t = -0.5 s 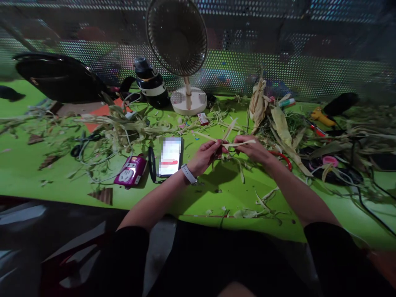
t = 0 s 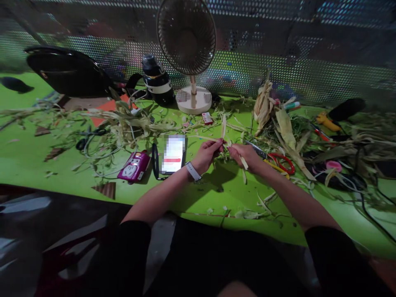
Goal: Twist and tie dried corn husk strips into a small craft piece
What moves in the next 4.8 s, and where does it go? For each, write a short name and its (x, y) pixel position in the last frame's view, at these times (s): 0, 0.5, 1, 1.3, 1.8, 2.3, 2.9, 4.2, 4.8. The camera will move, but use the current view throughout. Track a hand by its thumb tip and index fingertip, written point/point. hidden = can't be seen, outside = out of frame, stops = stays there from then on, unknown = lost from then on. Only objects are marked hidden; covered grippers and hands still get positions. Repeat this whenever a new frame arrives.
knotted corn husk strips: (225, 144) (222, 142) (220, 143) (224, 140) (225, 143) (228, 151) (229, 164) (227, 144) (225, 145)
left hand: (226, 140)/(225, 144) (227, 141)/(229, 141) (223, 139)/(224, 140) (223, 138)/(226, 140) (225, 140)/(218, 151) (231, 150)/(228, 160) (236, 166)/(234, 177) (229, 143)/(229, 148) (226, 144)/(228, 144)
right hand: (226, 150)/(233, 157) (218, 157)/(220, 161) (218, 162)/(223, 168) (232, 142)/(232, 153) (230, 147)/(234, 157) (232, 144)/(237, 157) (239, 140)/(226, 151) (233, 145)/(236, 159) (229, 148)/(229, 153)

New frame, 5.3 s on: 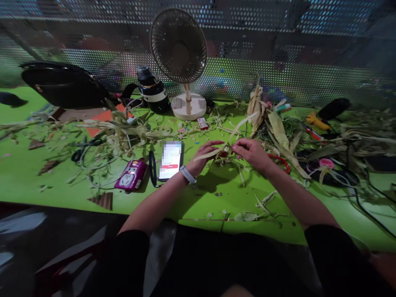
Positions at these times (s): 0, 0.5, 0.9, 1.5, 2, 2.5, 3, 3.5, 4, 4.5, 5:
knotted corn husk strips: (226, 148) (222, 149) (221, 152) (223, 148) (223, 147) (219, 144) (211, 143) (209, 143) (209, 145) (221, 151) (223, 148)
left hand: (219, 146)/(222, 144) (220, 150)/(217, 154) (222, 150)/(217, 160) (221, 158)/(222, 147) (217, 144)/(220, 150) (216, 139)/(219, 146) (212, 139)/(215, 139) (206, 134)/(214, 142) (210, 136)/(212, 148) (224, 151)/(223, 156) (221, 146)/(224, 158)
right hand: (231, 148)/(233, 154) (224, 154)/(220, 156) (222, 159)/(218, 160) (228, 153)/(223, 152) (228, 150)/(222, 151) (229, 145)/(226, 142) (219, 158)/(218, 160) (216, 163)/(218, 167) (214, 169)/(215, 174) (229, 146)/(228, 147) (228, 148)/(227, 151)

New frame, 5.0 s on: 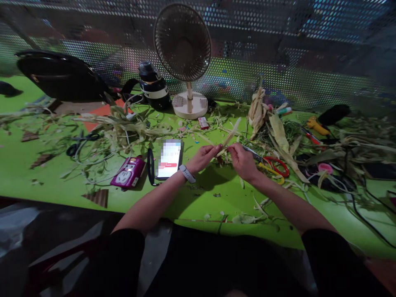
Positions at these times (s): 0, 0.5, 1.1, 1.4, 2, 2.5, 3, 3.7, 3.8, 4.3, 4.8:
knotted corn husk strips: (223, 148) (224, 146) (221, 144) (219, 147) (222, 150) (225, 148) (224, 148) (220, 149) (219, 150) (218, 155) (226, 150)
left hand: (222, 146)/(224, 158) (222, 150)/(222, 160) (220, 145)/(221, 150) unknown
right hand: (229, 148)/(227, 151) (229, 147)/(229, 152) (225, 150)/(227, 139) (221, 157)/(221, 151) (226, 152)/(222, 152) (229, 148)/(228, 149) (226, 149)/(226, 151) (225, 149)/(225, 149) (226, 149)/(228, 147) (220, 163)/(213, 160) (229, 147)/(228, 149)

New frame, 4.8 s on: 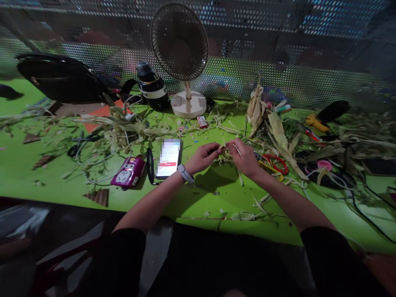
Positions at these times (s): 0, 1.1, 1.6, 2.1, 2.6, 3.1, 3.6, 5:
knotted corn husk strips: (225, 148) (224, 149) (221, 149) (223, 148) (223, 149) (222, 148) (221, 150) (231, 165)
left hand: (224, 151)/(223, 154) (222, 149)/(217, 150) (221, 148)/(216, 149) (223, 150)/(215, 147) (224, 152)/(216, 148) (225, 153)/(216, 148) (228, 161)/(220, 149) (238, 178)/(239, 180)
right hand: (227, 145)/(226, 147) (227, 143)/(229, 139) (226, 152)/(222, 146) (226, 149)/(230, 158) (226, 151)/(229, 157) (222, 149)/(228, 149) (221, 149)/(223, 150) (223, 144)/(227, 147)

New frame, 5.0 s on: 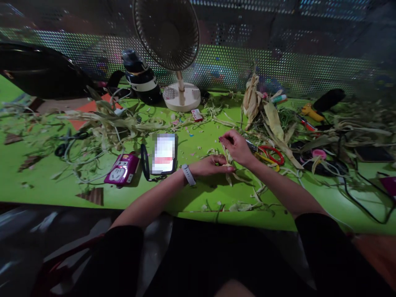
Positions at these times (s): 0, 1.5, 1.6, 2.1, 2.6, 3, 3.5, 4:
knotted corn husk strips: (227, 158) (213, 137) (211, 139) (206, 140) (216, 136) (219, 146) (222, 153) (226, 156)
left hand: (234, 171)/(235, 173) (215, 136)/(215, 139) (214, 135)/(215, 138) (214, 134)/(212, 137) (214, 135)/(216, 137) (222, 144)/(221, 151) (229, 157)/(224, 165) (234, 164)/(229, 172)
right hand: (218, 137)/(223, 140) (218, 144)/(223, 147) (212, 150)/(215, 154) (206, 161)/(211, 166) (223, 141)/(226, 148) (220, 136)/(227, 147) (222, 140)/(219, 143) (218, 139)/(218, 144)

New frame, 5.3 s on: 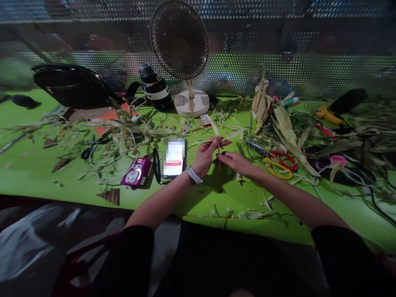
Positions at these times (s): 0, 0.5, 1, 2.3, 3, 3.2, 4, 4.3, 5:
knotted corn husk strips: (220, 143) (218, 143) (234, 152) (229, 150) (226, 156) (227, 154) (230, 148) (229, 150) (227, 148)
left hand: (221, 139)/(223, 140) (221, 138)/(222, 141) (236, 155)/(236, 159) (231, 155)/(229, 157) (235, 172)/(232, 167) (234, 165)/(229, 153) (232, 152)/(232, 155) (231, 149)/(231, 156) (228, 145)/(229, 156)
right hand: (217, 157)/(219, 163) (221, 157)/(228, 164) (231, 139)/(230, 145) (232, 148)/(232, 151) (226, 165)/(220, 158) (228, 148)/(229, 149) (237, 135)/(238, 138) (236, 137)/(234, 138) (237, 135)/(236, 141)

